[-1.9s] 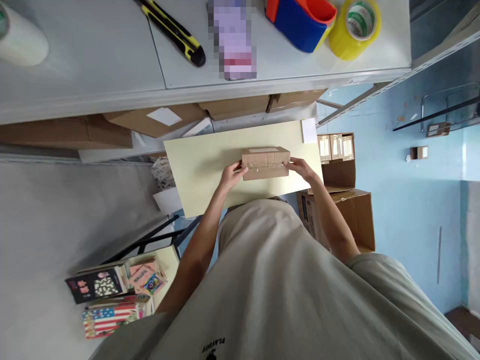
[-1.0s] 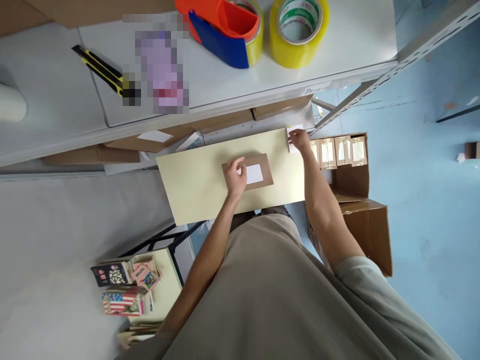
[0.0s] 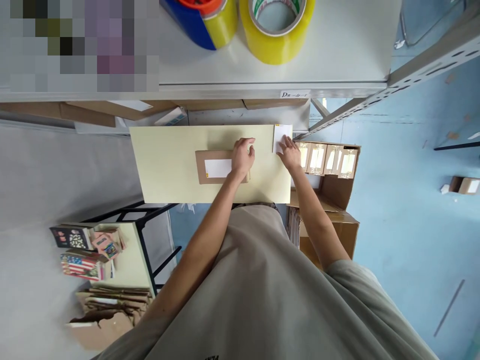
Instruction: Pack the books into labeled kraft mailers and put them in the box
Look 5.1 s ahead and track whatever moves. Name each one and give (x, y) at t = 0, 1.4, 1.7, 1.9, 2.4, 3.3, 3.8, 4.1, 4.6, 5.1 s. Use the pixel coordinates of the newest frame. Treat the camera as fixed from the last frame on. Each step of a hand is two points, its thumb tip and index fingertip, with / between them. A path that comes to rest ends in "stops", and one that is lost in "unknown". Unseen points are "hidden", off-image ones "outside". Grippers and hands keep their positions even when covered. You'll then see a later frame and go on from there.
white label with yellow corner mark: (283, 137) (282, 123) (281, 120) (282, 114) (292, 131) (186, 170) (126, 176) (91, 171) (94, 175) (97, 178)
left hand: (250, 148)/(257, 142) (285, 149)/(279, 130) (291, 150)/(281, 128) (296, 149)/(283, 129) (285, 148)/(282, 135) (168, 191)/(177, 185) (111, 202)/(135, 197) (98, 203)/(118, 200) (94, 201)/(110, 198) (99, 199)/(113, 195)
right hand: (279, 153)/(276, 143) (285, 105)/(284, 113) (282, 105)/(282, 111) (293, 102)/(292, 108) (300, 127)/(295, 132) (189, 169)/(205, 167) (127, 193)/(137, 177) (96, 207)/(109, 180) (101, 208)/(108, 181) (96, 207)/(106, 181)

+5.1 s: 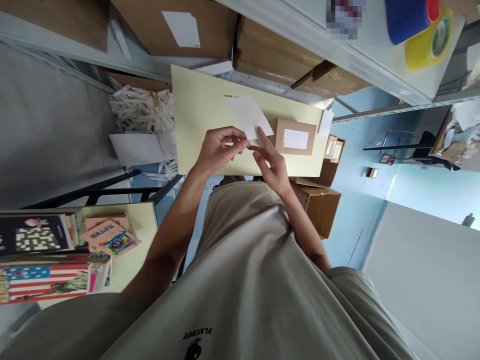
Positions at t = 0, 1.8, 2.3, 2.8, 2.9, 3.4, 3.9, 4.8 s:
white label with yellow corner mark: (249, 118) (276, 135) (304, 137) (309, 143) (308, 144) (308, 145) (301, 146) (293, 137)
right hand: (251, 150)/(249, 124) (288, 139)/(284, 149) (312, 140)/(302, 146) (324, 142)/(314, 146) (323, 141)/(315, 144) (318, 143)/(311, 147) (312, 143)/(305, 149) (306, 134)/(305, 140)

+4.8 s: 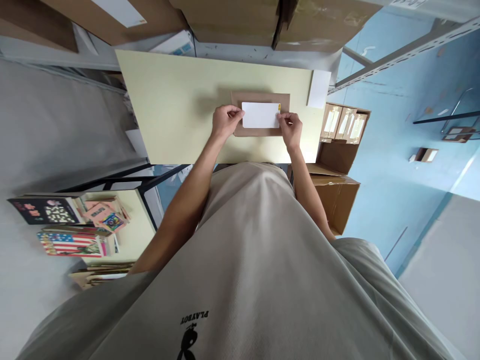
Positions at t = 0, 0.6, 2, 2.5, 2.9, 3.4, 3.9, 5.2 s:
white label with yellow corner mark: (261, 115) (261, 117) (260, 115) (260, 116) (260, 116) (260, 116) (258, 116) (251, 118)
left hand: (245, 111)/(240, 113) (244, 112)/(241, 115) (248, 109)/(242, 115) (246, 110)/(241, 115) (246, 111)/(241, 116) (245, 111)/(240, 115) (244, 112)/(240, 115) (239, 120)/(236, 114)
right hand: (274, 109)/(278, 117) (277, 109)/(276, 116) (276, 111)/(275, 116) (277, 110)/(276, 117) (274, 112)/(275, 117) (276, 110)/(276, 115) (265, 111)/(267, 118) (244, 100)/(246, 105)

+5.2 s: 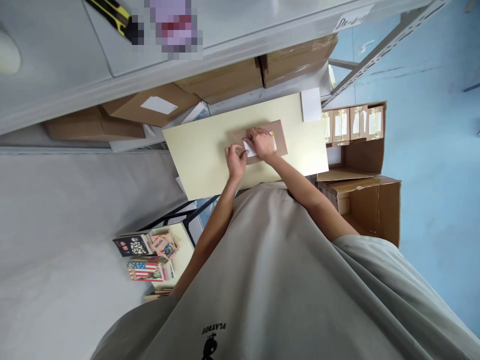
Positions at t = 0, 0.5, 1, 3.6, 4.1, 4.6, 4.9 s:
small sealed kraft mailer box: (257, 143) (257, 143) (257, 143) (329, 161) (324, 159) (337, 160) (346, 157)
left hand: (246, 150)/(243, 146) (269, 155)/(254, 141) (258, 167)/(236, 156) (324, 162)/(321, 161) (319, 164)/(317, 161) (332, 161)/(330, 154) (342, 155)/(345, 149)
right hand: (246, 135)/(249, 137) (268, 152)/(257, 142) (281, 156)/(283, 140) (335, 159)/(335, 161) (330, 156)/(329, 157) (343, 164)/(340, 167) (349, 164)/(346, 165)

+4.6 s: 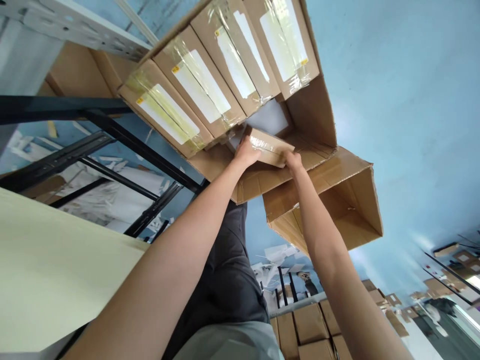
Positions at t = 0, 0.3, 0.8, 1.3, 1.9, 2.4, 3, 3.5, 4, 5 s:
small sealed kraft mailer box: (269, 147) (279, 135) (290, 121) (297, 139) hidden hidden hidden hidden hidden hidden
left hand: (258, 155)/(254, 140) (268, 141)/(272, 123) (285, 142)/(287, 120) (259, 224)/(257, 186) outside outside outside outside unknown
right hand: (281, 148)/(281, 150) (290, 146)/(288, 145) (301, 145)/(298, 147) unknown

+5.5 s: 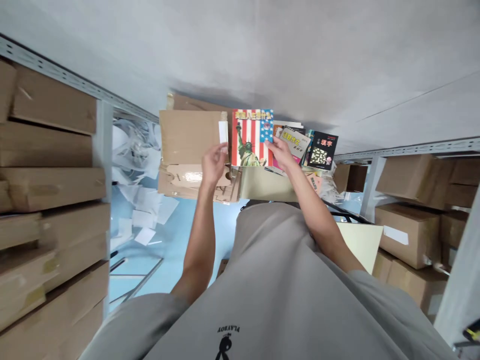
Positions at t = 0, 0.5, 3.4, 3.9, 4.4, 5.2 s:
book with American flag and Statue of Liberty cover: (252, 138) (234, 139) (384, 94) (378, 211) (420, 273) (435, 355)
flattened kraft mailer with white labels: (193, 137) (192, 138) (181, 133) (194, 120) (279, 203) hidden
left hand: (227, 151)/(228, 144) (220, 162)/(207, 149) (174, 152)/(144, 126) (183, 115)/(162, 130) (346, 200)/(330, 189) (435, 357)/(412, 327)
right hand: (260, 138)/(261, 140) (238, 137)/(240, 141) (398, 145)/(378, 130) (390, 226)/(384, 215) (425, 288)/(409, 271) outside/(418, 340)

